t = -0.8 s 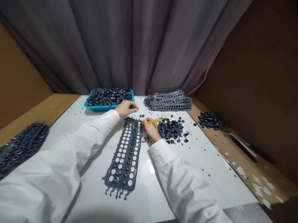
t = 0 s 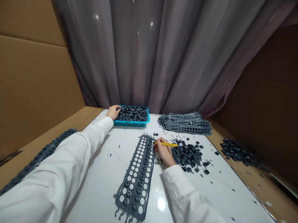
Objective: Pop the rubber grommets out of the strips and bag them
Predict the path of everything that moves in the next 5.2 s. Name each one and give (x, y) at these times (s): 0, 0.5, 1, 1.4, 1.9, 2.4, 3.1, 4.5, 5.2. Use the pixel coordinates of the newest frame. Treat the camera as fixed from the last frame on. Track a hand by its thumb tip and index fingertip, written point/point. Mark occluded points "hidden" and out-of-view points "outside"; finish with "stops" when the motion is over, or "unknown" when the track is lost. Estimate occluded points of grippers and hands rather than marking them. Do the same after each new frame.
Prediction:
left hand: (123, 108)/(121, 107) (120, 105)/(119, 106) (108, 103)/(113, 103) (130, 122)/(130, 120) (134, 116)/(133, 114) (149, 140)/(151, 138) (152, 141)/(152, 142) (153, 141)/(152, 143) (153, 138)/(153, 140)

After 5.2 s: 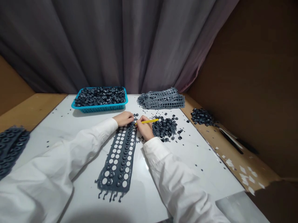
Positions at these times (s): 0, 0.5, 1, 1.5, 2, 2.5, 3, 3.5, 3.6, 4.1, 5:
yellow craft knife: (148, 121) (147, 121) (153, 123) (156, 131) (150, 188) (148, 191) (146, 188) (150, 184) (151, 184) (151, 184) (148, 182)
gray perforated rubber grommet strip: (121, 156) (120, 157) (122, 153) (122, 153) (122, 150) (123, 150) (122, 150) (123, 151) (122, 152) (121, 154) (123, 150)
left hand: (132, 119)/(133, 122) (134, 123)/(133, 124) (129, 117)/(130, 119) (126, 123)/(128, 124) (116, 160)/(116, 163) (120, 183)/(123, 178) (119, 169)/(121, 169) (120, 168)/(123, 166) (120, 168)/(123, 166) (119, 166)/(120, 169) (123, 176)/(120, 174)
right hand: (138, 121)/(140, 124) (137, 121)/(140, 124) (142, 119)/(142, 121) (143, 127)/(144, 128) (132, 185)/(134, 189) (130, 184)/(132, 190) (129, 182)/(132, 189) (132, 178)/(133, 182) (133, 178)/(133, 181) (133, 178)/(133, 181) (131, 177)/(133, 182)

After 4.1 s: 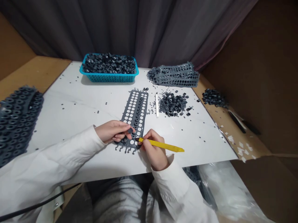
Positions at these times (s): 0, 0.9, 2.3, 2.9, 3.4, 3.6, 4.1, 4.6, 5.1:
yellow craft knife: (161, 145) (158, 143) (161, 142) (188, 125) (161, 138) (160, 138) (157, 134) (167, 134) (150, 145)
left hand: (134, 127)/(133, 132) (135, 137)/(132, 137) (138, 119)/(138, 128) (129, 117)/(130, 117) (133, 134)/(135, 132) (134, 134)/(135, 132) (136, 132)/(136, 135) (134, 121)/(131, 122) (138, 124)/(136, 131)
right hand: (144, 140)/(145, 142) (142, 138)/(144, 142) (151, 122)/(161, 125) (175, 110)/(169, 108) (145, 133)/(140, 135) (144, 133)/(140, 136) (142, 131)/(139, 136) (149, 127)/(144, 130) (135, 132)/(148, 133)

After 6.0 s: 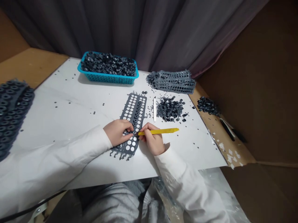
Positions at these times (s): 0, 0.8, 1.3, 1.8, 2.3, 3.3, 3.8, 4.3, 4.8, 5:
yellow craft knife: (158, 131) (148, 126) (158, 127) (153, 136) (172, 121) (160, 126) (160, 127) (160, 127) (156, 127) (155, 127)
left hand: (132, 134)/(132, 132) (133, 132)/(131, 135) (132, 122)/(131, 123) (134, 122)/(132, 125) (134, 121)/(136, 124) (131, 127)/(134, 128) (133, 131)/(132, 133) (130, 130)/(128, 132) (133, 130)/(135, 128) (134, 130)/(135, 130)
right hand: (144, 129)/(141, 132) (139, 126)/(139, 133) (143, 125)/(141, 129) (140, 125)/(140, 125) (160, 109)/(169, 111) (144, 121)/(141, 130) (143, 122)/(140, 131) (143, 122)/(140, 130) (140, 125)/(139, 132) (140, 125)/(140, 133)

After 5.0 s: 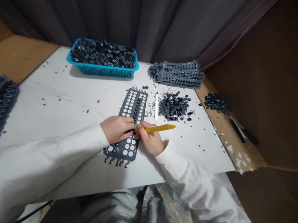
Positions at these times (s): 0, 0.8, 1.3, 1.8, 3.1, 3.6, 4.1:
yellow craft knife: (156, 129) (167, 125) (166, 128) (159, 126) (158, 125) (162, 122) (160, 121)
left hand: (132, 131)/(134, 130) (130, 117)/(129, 118) (128, 120)/(127, 119) (127, 120)/(132, 124) (133, 118)/(132, 118) (133, 116)/(134, 117) (134, 120)/(135, 119)
right hand: (139, 125)/(138, 135) (145, 120)/(143, 126) (145, 120)/(142, 121) (142, 125)/(144, 128) (142, 123)/(145, 129) (145, 120)/(146, 124) (144, 119)/(146, 124)

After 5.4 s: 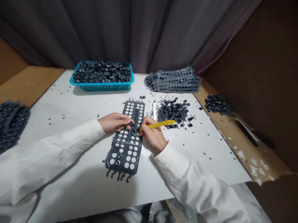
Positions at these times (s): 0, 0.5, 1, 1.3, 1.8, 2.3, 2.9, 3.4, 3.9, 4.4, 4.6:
yellow craft knife: (157, 125) (156, 123) (156, 122) (156, 123) (159, 124) (157, 122) (155, 121) (160, 118) (156, 118) (153, 114) (157, 115)
left hand: (133, 122)/(134, 123) (131, 122)/(134, 123) (137, 127)/(131, 127) (135, 127)/(132, 129) (130, 114)/(128, 119) (137, 124)/(133, 124) (136, 122)/(134, 122) (134, 118)/(133, 118) (137, 121)/(135, 119) (133, 107)/(132, 108) (131, 108)/(127, 110)
right hand: (142, 126)/(144, 129) (141, 125)/(144, 129) (141, 124)/(144, 129) (142, 125)/(144, 129) (143, 123)/(145, 127) (142, 122)/(145, 126) (142, 122)/(144, 127) (146, 118)/(147, 122) (143, 118)/(145, 122) (142, 116)/(144, 121) (143, 115)/(145, 119)

